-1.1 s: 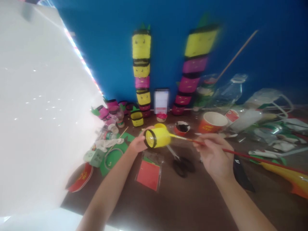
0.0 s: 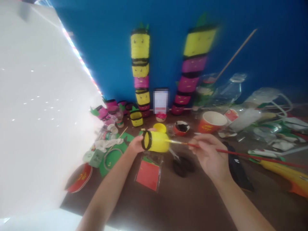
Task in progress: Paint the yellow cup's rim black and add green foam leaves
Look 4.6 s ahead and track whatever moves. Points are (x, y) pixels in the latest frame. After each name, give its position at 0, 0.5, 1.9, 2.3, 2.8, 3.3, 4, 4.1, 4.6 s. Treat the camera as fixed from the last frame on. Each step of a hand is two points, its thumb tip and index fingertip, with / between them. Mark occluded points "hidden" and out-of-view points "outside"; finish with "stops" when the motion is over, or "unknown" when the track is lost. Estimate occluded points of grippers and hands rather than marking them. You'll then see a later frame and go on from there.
right hand: (197, 140)/(196, 138) (199, 140)/(197, 138) (200, 141)/(198, 138) (203, 133)/(199, 140) (205, 135)/(200, 142) (204, 136)/(199, 142) (208, 137)/(199, 144) (208, 137)/(200, 144) (205, 140)/(198, 146)

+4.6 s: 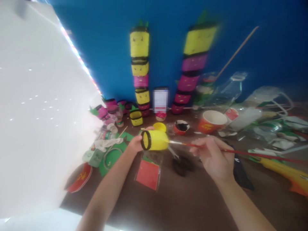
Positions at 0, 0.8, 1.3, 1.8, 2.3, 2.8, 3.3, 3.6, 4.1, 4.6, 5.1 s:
yellow cup with black rim: (154, 140) (140, 128) (142, 126) (147, 130) (152, 132) (153, 134) stops
long red paintbrush: (219, 150) (213, 140) (178, 118) (214, 136) (209, 149) (209, 148) (209, 147) (209, 148) (209, 147) (211, 145) (212, 144)
left hand: (142, 137)/(153, 129) (131, 127)/(142, 123) (131, 127)/(142, 121) (136, 128)/(149, 123) (140, 132)/(149, 125) stops
right hand: (205, 139)/(198, 145) (201, 129)/(193, 132) (165, 123)/(163, 128) (201, 128)/(195, 130) (196, 141)/(191, 140) (197, 140)/(191, 139) (199, 140)/(193, 140) (198, 140)/(193, 141) (197, 139)/(193, 140) (199, 136)/(194, 139) (201, 137)/(197, 140)

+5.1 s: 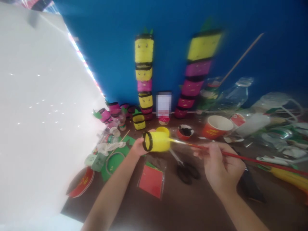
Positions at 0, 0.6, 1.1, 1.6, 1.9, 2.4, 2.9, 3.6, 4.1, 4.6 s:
long red paintbrush: (219, 153) (219, 158) (217, 158) (216, 161) (218, 161) (218, 159) (219, 157) (221, 159) (221, 152) (220, 151)
right hand: (207, 144)/(203, 147) (206, 147)/(198, 150) (200, 151)/(195, 150) (202, 152)/(194, 151) (203, 153)/(194, 153) (204, 152)/(196, 151) (206, 150)/(198, 148) (207, 150)/(198, 149) (208, 142)/(203, 144) (207, 142)/(201, 145)

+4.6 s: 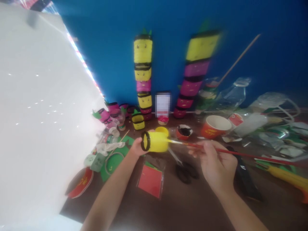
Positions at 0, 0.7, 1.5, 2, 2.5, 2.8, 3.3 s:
long red paintbrush: (218, 150) (222, 146) (217, 145) (218, 145) (218, 145) (218, 146) (222, 145)
right hand: (205, 142)/(200, 144) (211, 137)/(206, 140) (199, 139)/(197, 141) (199, 139)/(198, 141) (200, 139)/(200, 141) (200, 139)/(198, 141) (210, 139)/(208, 139)

